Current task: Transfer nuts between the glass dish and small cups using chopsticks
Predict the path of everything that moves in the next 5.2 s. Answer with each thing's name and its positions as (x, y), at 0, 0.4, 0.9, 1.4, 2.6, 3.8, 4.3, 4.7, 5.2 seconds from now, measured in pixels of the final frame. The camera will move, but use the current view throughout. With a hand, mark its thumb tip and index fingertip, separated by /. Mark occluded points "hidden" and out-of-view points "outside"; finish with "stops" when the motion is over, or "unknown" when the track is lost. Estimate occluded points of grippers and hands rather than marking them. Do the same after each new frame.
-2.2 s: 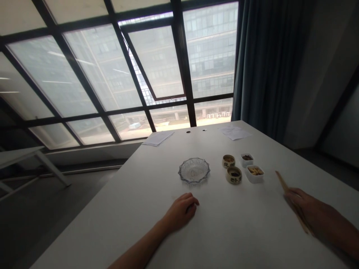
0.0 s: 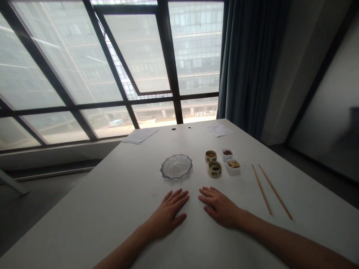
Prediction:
olive ceramic cup: (215, 170) (215, 170) (215, 170) (215, 170) (191, 149) (171, 159) (169, 158) stops
larger white plastic tub: (233, 167) (233, 167) (233, 167) (233, 167) (233, 167) (234, 166) (232, 166) (196, 159) (178, 159)
left hand: (184, 215)/(191, 197) (184, 214)/(190, 197) (191, 216)/(192, 184) (217, 170)/(214, 164) (196, 156)/(189, 141) (169, 168)/(176, 156) (172, 161)/(173, 156) stops
right hand: (206, 209)/(197, 198) (205, 209)/(197, 198) (211, 193)/(204, 188) (218, 188)/(211, 187) (221, 184)/(215, 182) (226, 171)/(239, 156) (227, 169)/(235, 161) (191, 166)/(194, 157) (180, 167)/(178, 154)

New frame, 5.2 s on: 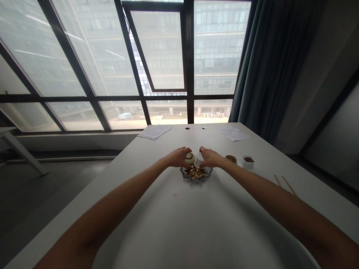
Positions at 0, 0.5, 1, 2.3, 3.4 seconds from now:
larger white plastic tub: (199, 159) (201, 157) (202, 157) (221, 152) (217, 150)
left hand: (192, 159)/(192, 154) (191, 157)/(193, 152) (194, 159)/(195, 154) (189, 159)/(187, 153) (195, 170)/(196, 151)
right hand: (201, 167)/(198, 154) (201, 164)/(196, 150) (203, 163)/(198, 149) (219, 148)/(220, 143) (218, 142)/(216, 144)

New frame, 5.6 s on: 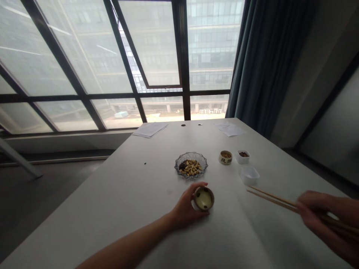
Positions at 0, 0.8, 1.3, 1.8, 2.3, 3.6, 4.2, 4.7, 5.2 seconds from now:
pair of wooden chopsticks: (300, 209) (207, 154) (205, 148) (203, 149) (207, 145) hidden (262, 124) (270, 122) (273, 122)
olive ceramic cup: (204, 199) (187, 158) (187, 159) (182, 156) (188, 155) (231, 171) stops
left hand: (208, 215)/(204, 187) (186, 164)/(190, 150) (182, 162)/(193, 152) (179, 163)/(189, 150) (181, 160)/(194, 150) (177, 156)/(174, 151) (151, 161)/(150, 159) (158, 160)/(157, 157) (188, 158)/(187, 155)
right hand: (291, 209)/(291, 210) (198, 150)/(203, 158) (202, 148)/(209, 155) (200, 150)/(208, 157) (204, 144)/(208, 152) unknown

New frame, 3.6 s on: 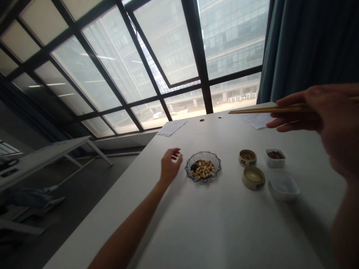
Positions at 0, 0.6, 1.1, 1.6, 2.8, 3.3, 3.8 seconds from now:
pair of wooden chopsticks: hidden (297, 114) (320, 108) (331, 107) (306, 104) (256, 125) (223, 145)
olive ceramic cup: (247, 158) (247, 158) (247, 158) (247, 158) (239, 143) (194, 160) (193, 162)
left hand: (186, 157)/(184, 151) (170, 159)/(169, 156) (174, 158)/(174, 154) (198, 158)/(199, 155) (242, 148)/(242, 139) (192, 168)/(200, 154) (184, 162)/(199, 158)

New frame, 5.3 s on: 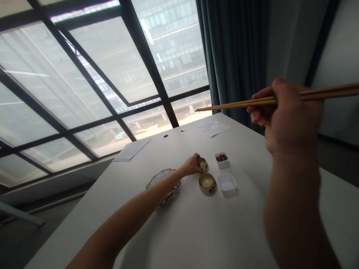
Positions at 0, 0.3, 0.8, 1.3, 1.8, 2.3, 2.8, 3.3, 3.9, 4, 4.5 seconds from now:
pair of wooden chopsticks: (272, 101) (269, 101) (232, 113) (160, 174) (162, 178) (161, 179) (164, 175) (162, 177) (157, 177) (154, 182) (196, 138)
olive ceramic cup: (202, 164) (193, 170) stops
smaller white plastic tub: (222, 160) (222, 159) (186, 153) (152, 185) (152, 184) (149, 182) (153, 182) (151, 183) (146, 181) (147, 182) (176, 168)
left hand: (203, 162)/(202, 158) (216, 156)/(215, 152) (190, 160)/(189, 147) (153, 193)/(154, 177) (148, 191)/(156, 176) (148, 189)/(154, 174) (142, 189)/(154, 176) (141, 188)/(154, 175) (149, 183)/(149, 172) (149, 185)/(150, 173) (176, 170)/(176, 164)
right hand: (274, 82)/(257, 98) (273, 82)/(255, 99) (227, 97)/(217, 114) (155, 168)/(159, 179) (153, 177)/(158, 187) (152, 179)/(155, 188) (156, 177)/(159, 187) (155, 178)/(158, 187) (148, 174)/(155, 187) (146, 180)/(154, 190) (186, 123)/(185, 138)

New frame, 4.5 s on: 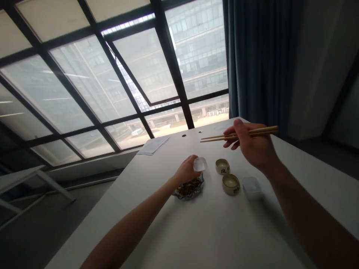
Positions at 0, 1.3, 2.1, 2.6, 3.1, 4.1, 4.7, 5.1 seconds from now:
pair of wooden chopsticks: (239, 135) (304, 175) (245, 170) (275, 173) (274, 175) (308, 188) (278, 178) (277, 177)
olive ceramic cup: (231, 185) (246, 181) (244, 181) (243, 181) (243, 180) (230, 191) stops
larger white plastic tub: (252, 188) (269, 186) (225, 186) (226, 187) (225, 183) (251, 180) (249, 183) (249, 183)
smaller white plastic tub: (200, 164) (221, 164) (219, 165) stops
left hand: (200, 166)/(199, 160) (241, 177)/(240, 170) (219, 165)/(219, 160) (224, 180)/(226, 165) (229, 191)/(229, 175) (253, 179)/(253, 172) (222, 167)/(222, 161) (234, 200)/(233, 173)
right hand: (234, 121)/(224, 135) (273, 195)/(262, 174) (229, 192)/(225, 177) (249, 193)/(244, 173) (249, 192)/(244, 175) (267, 188)/(268, 184) (254, 191)/(244, 175) (255, 192)/(244, 175)

